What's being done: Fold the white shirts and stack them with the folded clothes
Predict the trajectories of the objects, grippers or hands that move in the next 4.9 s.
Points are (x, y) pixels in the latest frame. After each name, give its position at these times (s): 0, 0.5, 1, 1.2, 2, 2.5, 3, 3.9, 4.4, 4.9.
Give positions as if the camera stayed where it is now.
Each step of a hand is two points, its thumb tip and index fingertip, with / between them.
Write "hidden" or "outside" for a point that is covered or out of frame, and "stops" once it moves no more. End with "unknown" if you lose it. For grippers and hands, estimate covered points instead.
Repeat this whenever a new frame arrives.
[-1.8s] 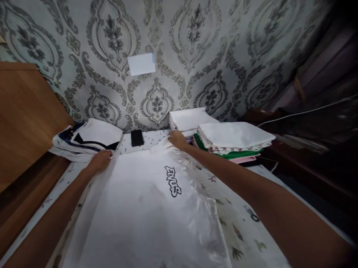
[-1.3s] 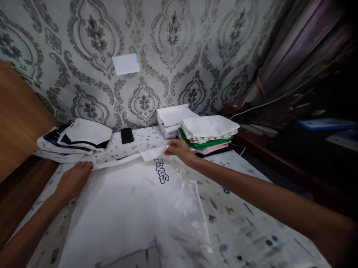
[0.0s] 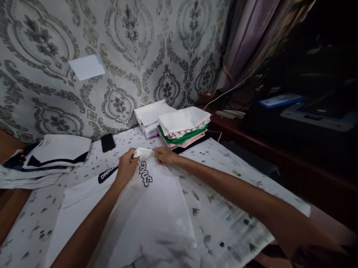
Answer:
white T-shirt with black print: (130, 210) (131, 209) (135, 215) (134, 218) (128, 221) (128, 218) (131, 222) (131, 214) (129, 220) (130, 221)
left hand: (138, 154)/(138, 157) (137, 157)/(139, 159) (147, 176)/(154, 171) (153, 179)/(156, 172) (127, 187)/(133, 174) (127, 175)/(132, 169) (125, 185)/(126, 177) (98, 184)/(96, 173) (115, 186)/(117, 175) (134, 191)/(133, 181)
right hand: (156, 156)/(149, 153) (157, 158)/(149, 154) (157, 152)/(154, 151) (159, 151)/(157, 147) (151, 168)/(146, 170) (151, 166)/(149, 166) (144, 171)/(144, 171) (137, 166)/(137, 157) (125, 187)/(124, 177) (128, 174)/(121, 173)

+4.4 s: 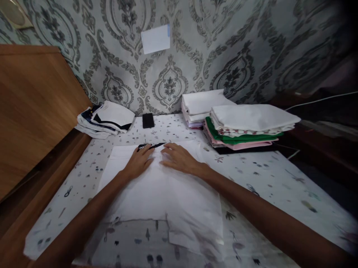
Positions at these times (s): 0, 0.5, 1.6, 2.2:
left hand: (152, 158)/(155, 150) (169, 169)/(167, 161) (116, 151)/(107, 146) (130, 153)/(125, 145)
right hand: (162, 162)/(161, 154) (167, 152)/(160, 150) (176, 142)/(171, 141) (169, 150)/(170, 140)

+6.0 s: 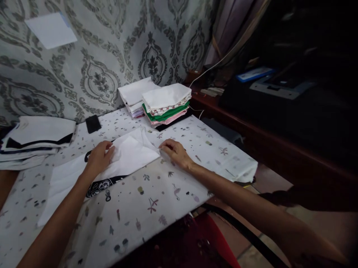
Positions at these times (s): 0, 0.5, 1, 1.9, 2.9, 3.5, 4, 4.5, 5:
white T-shirt with black print: (109, 170) (99, 172) (97, 166) (106, 169) (106, 169) (105, 167) (107, 167) (110, 166) (105, 168)
left hand: (113, 147)/(112, 146) (125, 144)/(122, 147) (124, 141)/(123, 145) (111, 150)/(114, 145) (127, 140)/(127, 140) (118, 156)/(119, 147) (63, 194)/(63, 183) (110, 166)/(107, 165) (58, 188)/(64, 186)
right hand: (162, 148)/(160, 150) (161, 155)/(160, 157) (162, 156)/(161, 158) (133, 139)/(133, 140) (158, 156)/(159, 157) (124, 154)/(122, 151) (120, 157)/(119, 148) (120, 156)/(119, 148) (117, 158)/(115, 152)

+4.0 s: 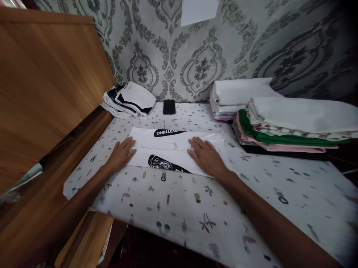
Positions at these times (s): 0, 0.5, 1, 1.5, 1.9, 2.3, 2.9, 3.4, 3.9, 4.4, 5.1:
white T-shirt with black print: (171, 151) (175, 153) (171, 151) (169, 152) (166, 154) (171, 153) (175, 149) (173, 150) (183, 148) (190, 152) (192, 151)
left hand: (135, 150)/(136, 142) (177, 154)/(173, 151) (135, 145)/(136, 145) (129, 145)/(127, 144) (127, 144)/(127, 145) (128, 144)/(126, 146) (139, 153)/(142, 142) (137, 128)/(133, 126) (147, 118)/(144, 116) (183, 127)/(177, 130) (182, 129)/(175, 129)
right hand: (188, 150)/(187, 141) (189, 150)/(188, 141) (187, 151)/(184, 143) (128, 131)/(127, 142) (122, 139)/(121, 150) (156, 151)/(151, 144) (152, 167)/(148, 153) (125, 159)/(126, 157) (149, 154)/(148, 153) (177, 161)/(175, 160) (179, 164)/(175, 160)

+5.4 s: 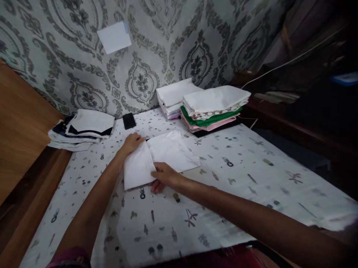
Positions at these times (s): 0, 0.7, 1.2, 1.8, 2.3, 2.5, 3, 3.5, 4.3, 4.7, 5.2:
white T-shirt with black print: (158, 156) (155, 158) (155, 157) (156, 158) (154, 162) (153, 161) (155, 160) (155, 160) (152, 161) stops
left hand: (145, 138)/(138, 144) (132, 139)/(128, 143) (126, 142)/(123, 140) (137, 142)/(138, 141) (135, 142)/(133, 141) (135, 141)/(134, 141) (124, 141)/(127, 143) (123, 143)/(125, 146) (141, 180)/(141, 184) (145, 182)/(144, 183) (125, 188)/(126, 186)
right hand: (151, 175)/(146, 174) (145, 176)/(138, 175) (146, 179)/(140, 178) (148, 180)/(142, 176) (141, 148)/(143, 139) (142, 148)/(141, 138) (135, 149)/(134, 145) (134, 151)/(132, 147) (141, 146)/(136, 145) (145, 160)/(141, 160) (145, 176)/(140, 180)

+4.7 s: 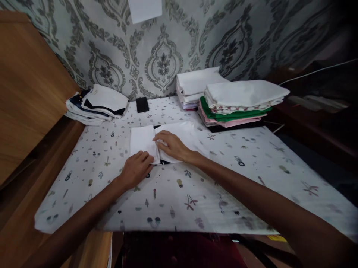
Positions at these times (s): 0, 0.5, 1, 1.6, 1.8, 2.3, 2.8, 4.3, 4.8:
white T-shirt with black print: (163, 144) (162, 144) (163, 144) (166, 143) (166, 144) (165, 144) (165, 145) (189, 140) (187, 142)
left hand: (153, 163)/(152, 164) (134, 165)/(134, 163) (126, 166)/(131, 165) (156, 158)/(154, 148) (153, 156)/(154, 145) (138, 132)/(136, 125) (138, 143)/(137, 141) (196, 133)/(190, 122) (192, 139)/(192, 129)
right hand: (157, 142)/(152, 142) (154, 158)/(149, 160) (154, 159)/(150, 166) (141, 135)/(141, 128) (144, 135)/(145, 129) (144, 136)/(145, 128) unknown

